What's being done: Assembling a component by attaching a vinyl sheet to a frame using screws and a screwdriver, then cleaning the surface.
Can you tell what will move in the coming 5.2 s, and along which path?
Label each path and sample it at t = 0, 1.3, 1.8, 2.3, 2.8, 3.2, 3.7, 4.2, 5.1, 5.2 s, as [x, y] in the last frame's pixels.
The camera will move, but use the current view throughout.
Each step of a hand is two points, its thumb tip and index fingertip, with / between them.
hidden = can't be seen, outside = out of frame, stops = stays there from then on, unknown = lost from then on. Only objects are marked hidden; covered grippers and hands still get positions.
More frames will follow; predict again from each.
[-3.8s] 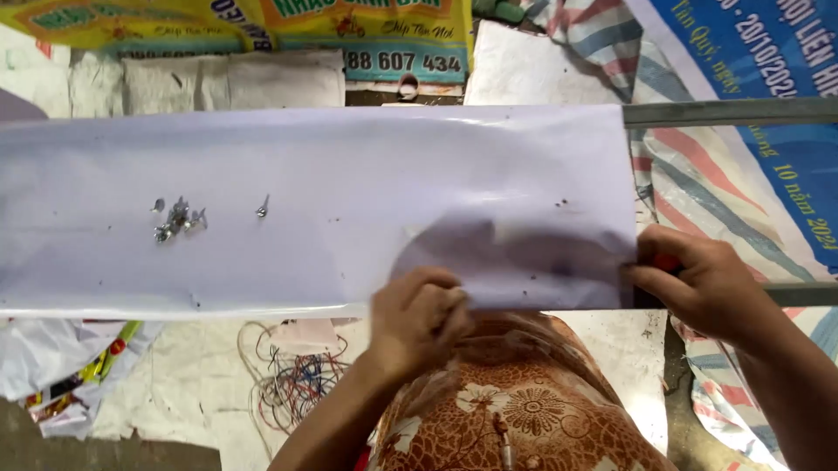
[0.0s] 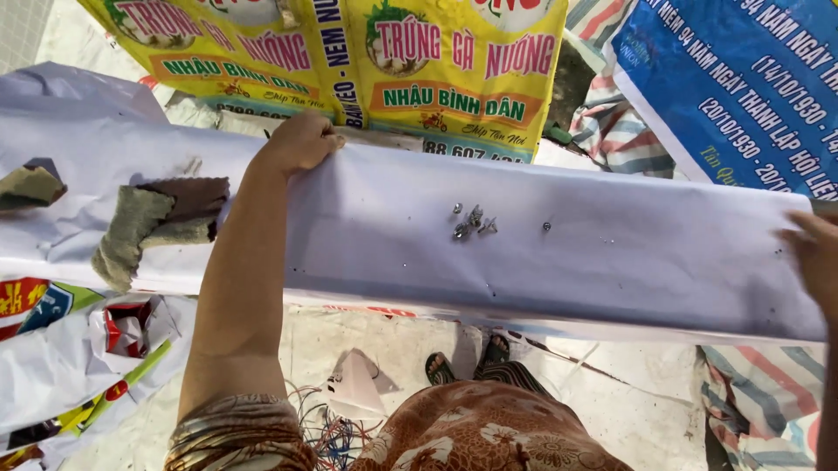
white vinyl sheet: [380, 229] [375, 228] [371, 232] [380, 230] [332, 223] [327, 220] [318, 222] [316, 219] [300, 214] [302, 217]
long screwdriver with red and blue handle: hidden hidden [507, 177] [512, 169] [517, 161] [506, 169] [499, 169] [490, 159] [524, 196] [529, 200]
left hand: [337, 141]/[325, 150] [345, 160]/[340, 157] [346, 161]/[345, 155] [362, 140]/[357, 134] [178, 136]/[165, 113] [175, 128]/[177, 120] [172, 127]/[168, 132] [170, 128]/[162, 139] [164, 129]/[153, 141] [163, 129]/[152, 140]
right hand: [747, 230]/[761, 205] [552, 166]/[550, 169] [436, 185]/[443, 174] [467, 147]/[469, 148] [457, 153]/[464, 158] [444, 158]/[452, 159] [434, 158]/[449, 158] [428, 156]/[432, 156] [376, 167]/[395, 149] [381, 166]/[407, 158]

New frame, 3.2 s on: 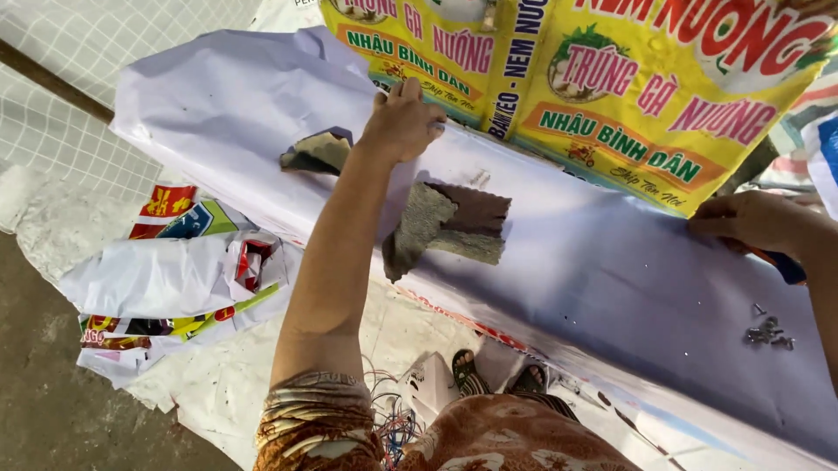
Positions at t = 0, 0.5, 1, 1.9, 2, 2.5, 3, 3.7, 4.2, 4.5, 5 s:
white vinyl sheet: [550, 255] [549, 257] [556, 256] [547, 248] [544, 251] [530, 254] [538, 250] [544, 248] [540, 246] [532, 253] [533, 252]
long screwdriver with red and blue handle: [784, 267] [794, 270] [798, 259] outside outside outside outside outside outside stops
left hand: [442, 126]/[440, 116] [443, 125]/[430, 127] [439, 125]/[423, 131] [434, 124]/[415, 132] [433, 124]/[415, 131] [455, 135]/[442, 110] [555, 349]/[565, 317] [562, 346]/[570, 343] [550, 347]/[563, 337] [539, 362]/[546, 357] [526, 370]/[532, 369]
right hand: [699, 230]/[696, 230] [701, 231]/[707, 233] [705, 229]/[696, 226] [658, 229]/[672, 213] [655, 227]/[674, 224] [649, 227]/[673, 228] [648, 226]/[671, 225] [646, 224]/[668, 221] [645, 220]/[662, 221] [649, 225]/[671, 228] [648, 222]/[674, 229]

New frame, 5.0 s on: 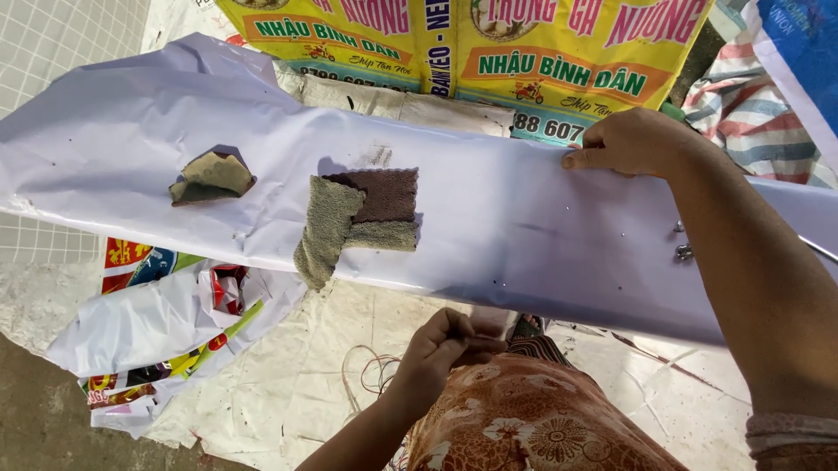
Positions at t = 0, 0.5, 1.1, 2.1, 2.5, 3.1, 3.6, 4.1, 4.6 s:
long screwdriver with red and blue handle: [807, 241] [806, 240] [802, 238] [799, 238] [796, 238] [790, 235] [786, 233] [789, 234] [783, 229]
left hand: [464, 339]/[468, 336] [481, 329]/[482, 326] [497, 295]/[496, 297] [499, 292]/[496, 297] [506, 293]/[497, 308] [505, 293]/[496, 309] [504, 291]/[496, 311] [506, 297]/[495, 313] [510, 295]/[501, 310]

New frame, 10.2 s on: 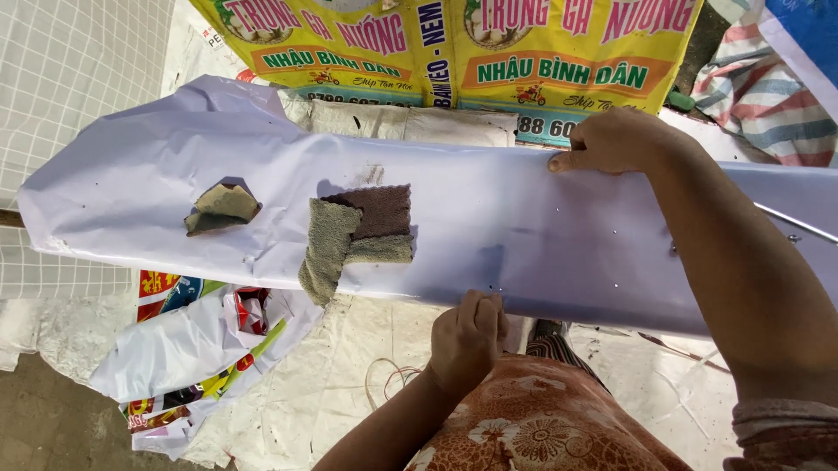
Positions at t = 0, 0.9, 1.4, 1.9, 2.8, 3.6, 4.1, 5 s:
left hand: [499, 302]/[494, 318] [497, 300]/[488, 313] [485, 301]/[479, 318] [488, 303]/[483, 310] [479, 299]/[476, 310] [482, 298]/[479, 307] [480, 297]/[482, 311] [473, 297]/[468, 316]

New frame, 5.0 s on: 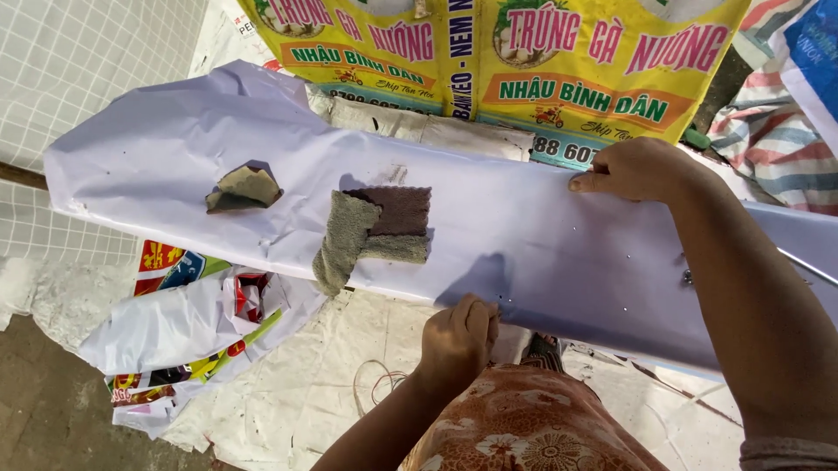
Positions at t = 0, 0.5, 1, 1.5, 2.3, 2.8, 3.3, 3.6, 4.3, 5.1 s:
long screwdriver with red and blue handle: [788, 255] [787, 256] [783, 257] [782, 253] hidden hidden [685, 189] [708, 195] [712, 202] [706, 208]
left hand: [491, 300]/[484, 318] [504, 308]/[497, 323] [505, 306]/[498, 321] [507, 306]/[501, 321] [504, 305]/[500, 308] [512, 310]/[506, 308] [511, 311]/[508, 315] [509, 313]/[502, 322] [518, 315]/[512, 326] [499, 317]/[495, 320]
right hand: [576, 187]/[609, 188] [573, 188]/[608, 186] [572, 187]/[609, 187] [571, 186]/[606, 187] [545, 191]/[544, 172] [521, 183]/[519, 182] [524, 170]/[531, 177] [537, 169]/[539, 171] [530, 174]/[536, 168] [530, 178]/[534, 171]

